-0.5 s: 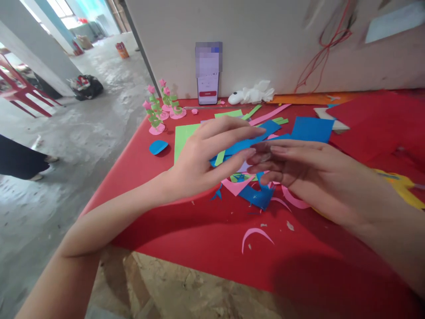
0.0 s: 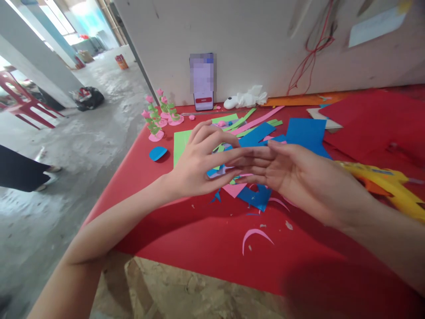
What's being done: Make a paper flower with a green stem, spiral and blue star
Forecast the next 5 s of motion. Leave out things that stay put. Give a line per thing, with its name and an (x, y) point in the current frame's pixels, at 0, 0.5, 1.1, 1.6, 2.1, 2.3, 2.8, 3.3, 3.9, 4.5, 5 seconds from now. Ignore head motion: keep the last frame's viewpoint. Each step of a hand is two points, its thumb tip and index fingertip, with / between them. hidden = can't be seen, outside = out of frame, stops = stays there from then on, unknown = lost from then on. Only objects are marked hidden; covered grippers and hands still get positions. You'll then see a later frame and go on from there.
long green paper strip: (242, 120) (242, 120) (242, 120) (242, 120) (242, 120) (242, 120) (229, 127) (226, 124) (226, 125) (251, 96) (238, 190)
left hand: (238, 166)/(248, 153) (237, 157)/(233, 159) (227, 145)/(226, 148) (227, 148)/(216, 163) (232, 155)/(222, 159) (223, 143)/(215, 152) (244, 184)/(230, 185) (245, 190)/(240, 189) (247, 190)/(238, 188) (243, 172)/(233, 170) (247, 126)/(247, 123)
right hand: (260, 142)/(239, 152) (263, 140)/(243, 148) (287, 129)/(278, 127) unknown

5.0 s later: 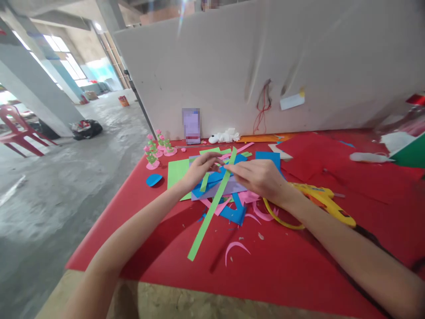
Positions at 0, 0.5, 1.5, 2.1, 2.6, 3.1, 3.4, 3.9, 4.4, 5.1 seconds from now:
long green paper strip: (214, 204) (213, 213) (224, 194) (225, 216) (220, 213) (213, 210) (204, 211) (192, 213) (202, 211) (200, 212)
left hand: (222, 159)/(223, 157) (228, 166)/(224, 159) (237, 161)/(232, 183) (240, 172)/(243, 180) (239, 172)/(242, 181) (240, 174)/(235, 173) (239, 172)/(234, 172) (237, 170)/(238, 174) (244, 175)/(241, 174) (236, 171)/(242, 174)
right hand: (231, 174)/(227, 166) (234, 169)/(229, 163) (241, 168)/(240, 170) (247, 170)/(239, 170) (243, 171)/(238, 167) (244, 173)/(239, 166) (246, 171)/(240, 167) (243, 172)/(241, 166) (246, 173)/(244, 167) (244, 174)/(243, 169)

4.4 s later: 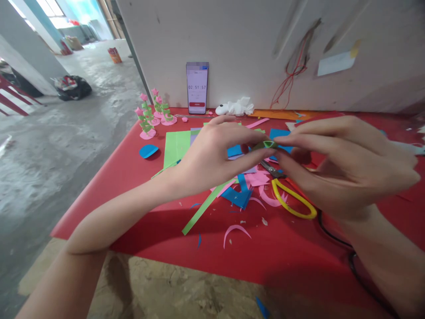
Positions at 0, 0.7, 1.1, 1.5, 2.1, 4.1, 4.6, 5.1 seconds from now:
long green paper strip: (211, 198) (209, 199) (220, 190) (188, 188) (283, 146) (295, 155) (297, 150) (287, 144)
left hand: (274, 151)/(268, 150) (261, 145)/(270, 150) (274, 143)/(282, 149) (279, 152)/(287, 150) (281, 158)/(281, 153) (282, 150)/(291, 159) (284, 152)/(286, 147) (280, 146)/(276, 150)
right hand: (272, 150)/(279, 140) (270, 150)/(276, 142) (276, 154)/(290, 143) (276, 157)/(290, 149) (279, 151)/(283, 137) unknown

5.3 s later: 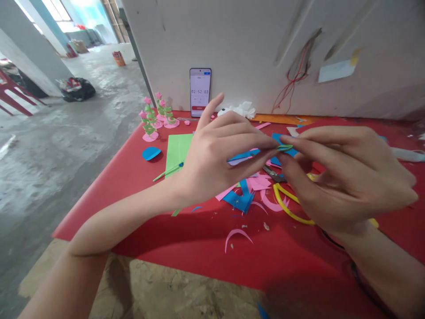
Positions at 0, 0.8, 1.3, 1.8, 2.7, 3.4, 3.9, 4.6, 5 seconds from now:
long green paper strip: (285, 147) (213, 203) (204, 208) (274, 152) (287, 159) (273, 158) (276, 153) (280, 158) (281, 160)
left hand: (275, 148)/(275, 156) (285, 164)/(286, 159) (266, 153)/(282, 151) (262, 141)/(293, 127) (282, 158)/(280, 160) (267, 153)/(267, 153) (271, 154)/(276, 151) (272, 151)/(277, 160) (273, 153)/(277, 162)
right hand: (279, 156)/(284, 138) (283, 166)/(289, 149) (278, 161)/(283, 143) (277, 159)/(281, 147) (281, 165)/(288, 153) (273, 160)/(281, 157) (279, 154)/(285, 156) (276, 161)/(290, 162) (276, 159)/(289, 156)

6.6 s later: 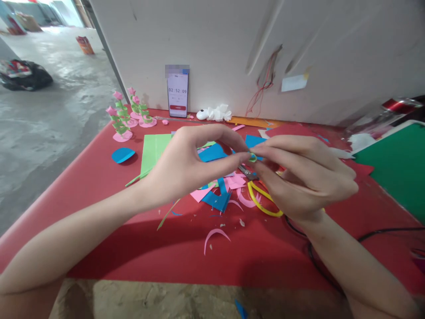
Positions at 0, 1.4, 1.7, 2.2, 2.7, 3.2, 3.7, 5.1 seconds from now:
long green paper strip: (173, 208) (232, 161) (228, 160) (235, 154) (243, 148) (188, 207) (251, 161) (204, 180)
left hand: (245, 155)/(247, 157) (220, 163)/(232, 141) (223, 162)/(233, 141) (232, 158)/(237, 140) (230, 154)/(241, 156) (237, 155)/(238, 159) (246, 163)/(244, 163) (243, 152)/(241, 159)
right hand: (249, 158)/(255, 153) (233, 162)/(227, 152) (235, 161)/(230, 155) (241, 157)/(238, 152) (248, 150)/(252, 140) (250, 150)/(249, 145) (249, 155)/(258, 159) (245, 157)/(248, 152)

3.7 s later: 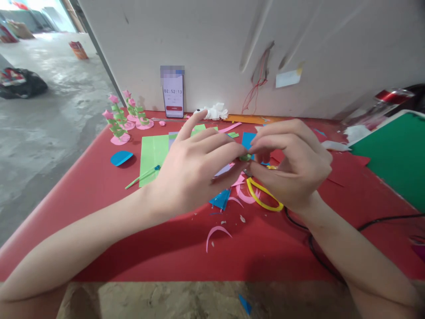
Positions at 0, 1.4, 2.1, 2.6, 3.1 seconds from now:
long green paper strip: (247, 157) (202, 178) (203, 198) (202, 196) (206, 200)
left hand: (242, 159)/(240, 159) (238, 148)/(237, 155) (241, 151)/(238, 169) (237, 153)/(235, 164) (244, 153)/(238, 165)
right hand: (245, 151)/(253, 154) (242, 153)/(243, 148) (244, 158)/(236, 151) (242, 157)/(239, 152) (244, 155)/(246, 158)

